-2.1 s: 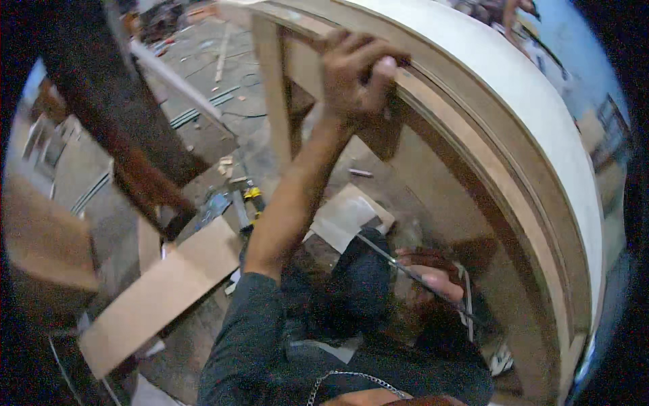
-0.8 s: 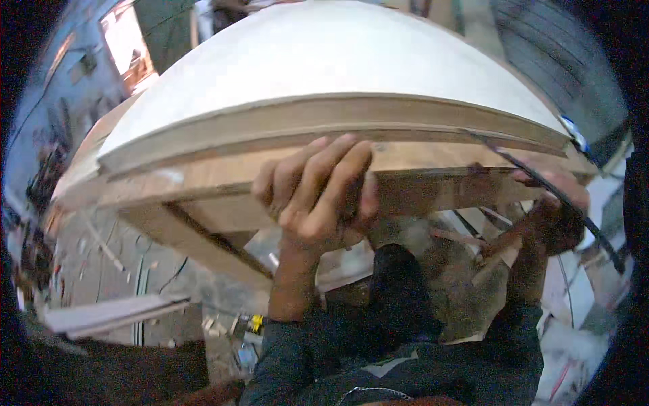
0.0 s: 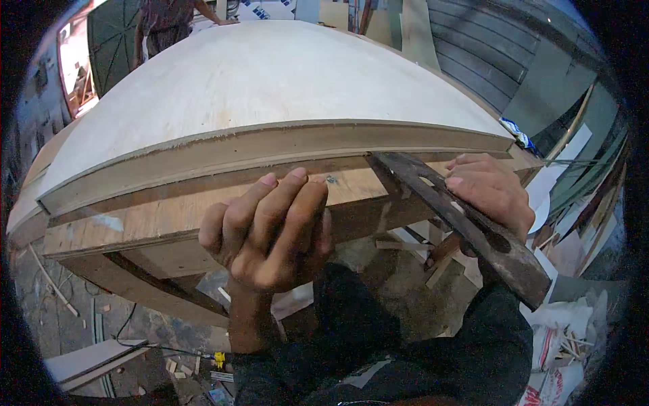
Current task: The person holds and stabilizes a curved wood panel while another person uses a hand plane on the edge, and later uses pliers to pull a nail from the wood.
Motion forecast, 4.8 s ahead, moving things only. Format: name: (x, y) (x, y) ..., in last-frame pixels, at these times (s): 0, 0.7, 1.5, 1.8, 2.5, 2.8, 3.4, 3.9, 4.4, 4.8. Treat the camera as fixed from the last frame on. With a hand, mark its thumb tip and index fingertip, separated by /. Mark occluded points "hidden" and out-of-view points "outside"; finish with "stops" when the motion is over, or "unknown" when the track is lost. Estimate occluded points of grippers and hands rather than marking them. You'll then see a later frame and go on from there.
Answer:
flat metal plane blade: (461, 218) (431, 241) (388, 197) (352, 206) (351, 217) (351, 155) (212, 139) (113, 175) (27, 231) (27, 231)
left hand: (316, 203)/(319, 181) (321, 204)/(322, 183) (305, 202)/(304, 171) (297, 209)/(299, 174) (288, 209)/(282, 184) (299, 202)/(293, 175) (303, 196)/(301, 166) (300, 191)/(292, 172) (309, 191)/(298, 177) (318, 196)/(312, 176)
right hand: (440, 223)/(449, 184) (417, 212)/(425, 197) (407, 196)/(412, 173) (396, 198)/(405, 177) (403, 202)/(404, 181) (406, 197)/(411, 165) (416, 189)/(442, 157) (487, 129)/(484, 112) (470, 129)/(464, 110) (471, 127)/(465, 110)

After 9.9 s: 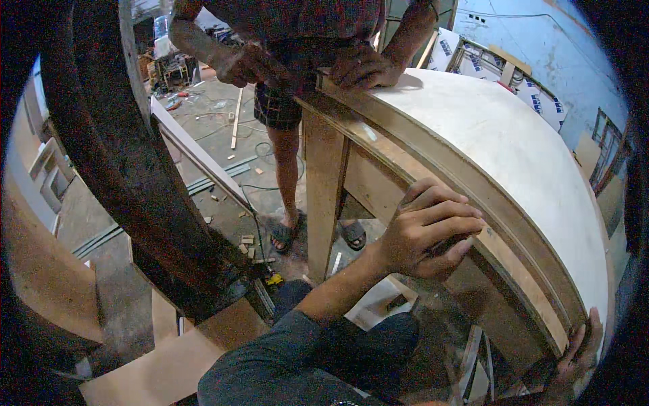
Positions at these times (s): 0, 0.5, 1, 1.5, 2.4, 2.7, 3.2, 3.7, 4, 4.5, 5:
left hand: (465, 243)/(478, 225) (465, 238)/(478, 224) (464, 230)/(477, 217) (462, 236)/(476, 220) (454, 204)/(452, 196) (523, 282)/(524, 271) (530, 295)/(536, 289) stops
right hand: (587, 330)/(596, 310) (587, 329)/(597, 309) (588, 324)/(595, 307) (580, 324)/(592, 311) (569, 331)/(592, 303) (568, 330)/(590, 304) (575, 329)/(592, 308) stops

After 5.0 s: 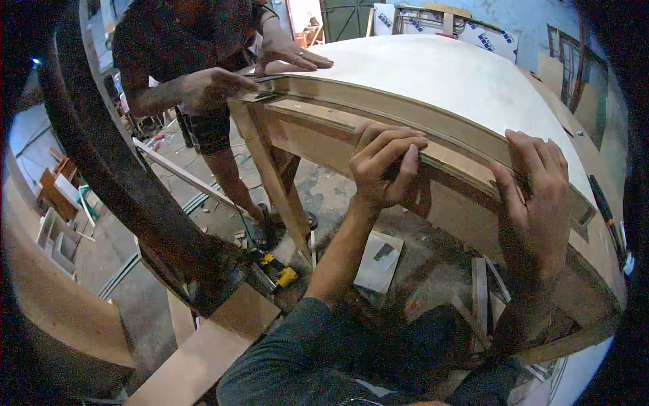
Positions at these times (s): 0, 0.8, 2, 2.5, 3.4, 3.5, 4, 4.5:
left hand: (409, 144)/(419, 140) (452, 205)/(459, 181) (520, 233)/(533, 217) (521, 233)/(528, 220) (514, 240)/(515, 227) (506, 236)/(504, 225) (476, 251)/(471, 238) (426, 353)/(415, 322)
right hand: (504, 163)/(516, 137) (592, 209)/(603, 183) (598, 247)/(599, 220) (599, 249)/(598, 221) (603, 226)/(610, 208) (611, 245)/(621, 227) (591, 244)/(597, 234) (579, 257)/(584, 245)

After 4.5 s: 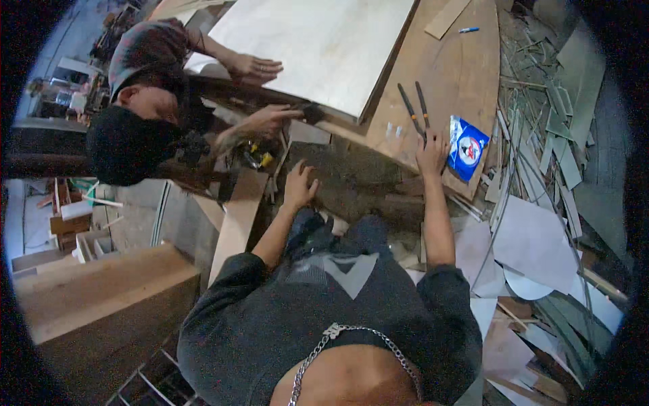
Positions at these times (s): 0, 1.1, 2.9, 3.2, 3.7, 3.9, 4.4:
black and orange pliers: (418, 114) (412, 214) (376, 192) (374, 193) (371, 197) (373, 199) (385, 195)
left hand: (316, 181)/(310, 169) (416, 223)/(413, 226) (376, 173)/(382, 191) (378, 177)/(383, 192) (382, 182)/(385, 193) (383, 184)/(382, 199) (392, 194)/(378, 204)
right hand: (419, 138)/(429, 130) (415, 197)/(423, 192) (382, 208)/(386, 199) (379, 210)/(384, 199) (376, 210)/(379, 205) stops

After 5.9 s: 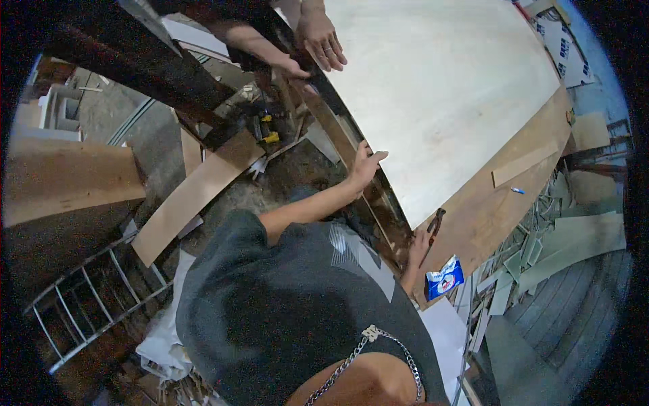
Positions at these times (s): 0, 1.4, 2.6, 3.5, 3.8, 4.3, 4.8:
black and orange pliers: (434, 225) (422, 251) stops
large white plywood panel: (446, 96) (453, 185) (554, 279) (530, 262) (508, 264) (478, 274) (448, 242)
left hand: (384, 151)/(376, 143) (385, 218)/(386, 210) (400, 196)/(391, 204) (407, 201)/(401, 209) (408, 199)/(401, 208) (415, 201)/(409, 205) (418, 206)/(413, 207)
right hand: (416, 231)/(418, 228) (429, 209)/(426, 212) (457, 191)/(454, 191) (422, 229)/(438, 199) (416, 224)/(420, 206) (419, 209)/(418, 199) (426, 208)/(421, 195)

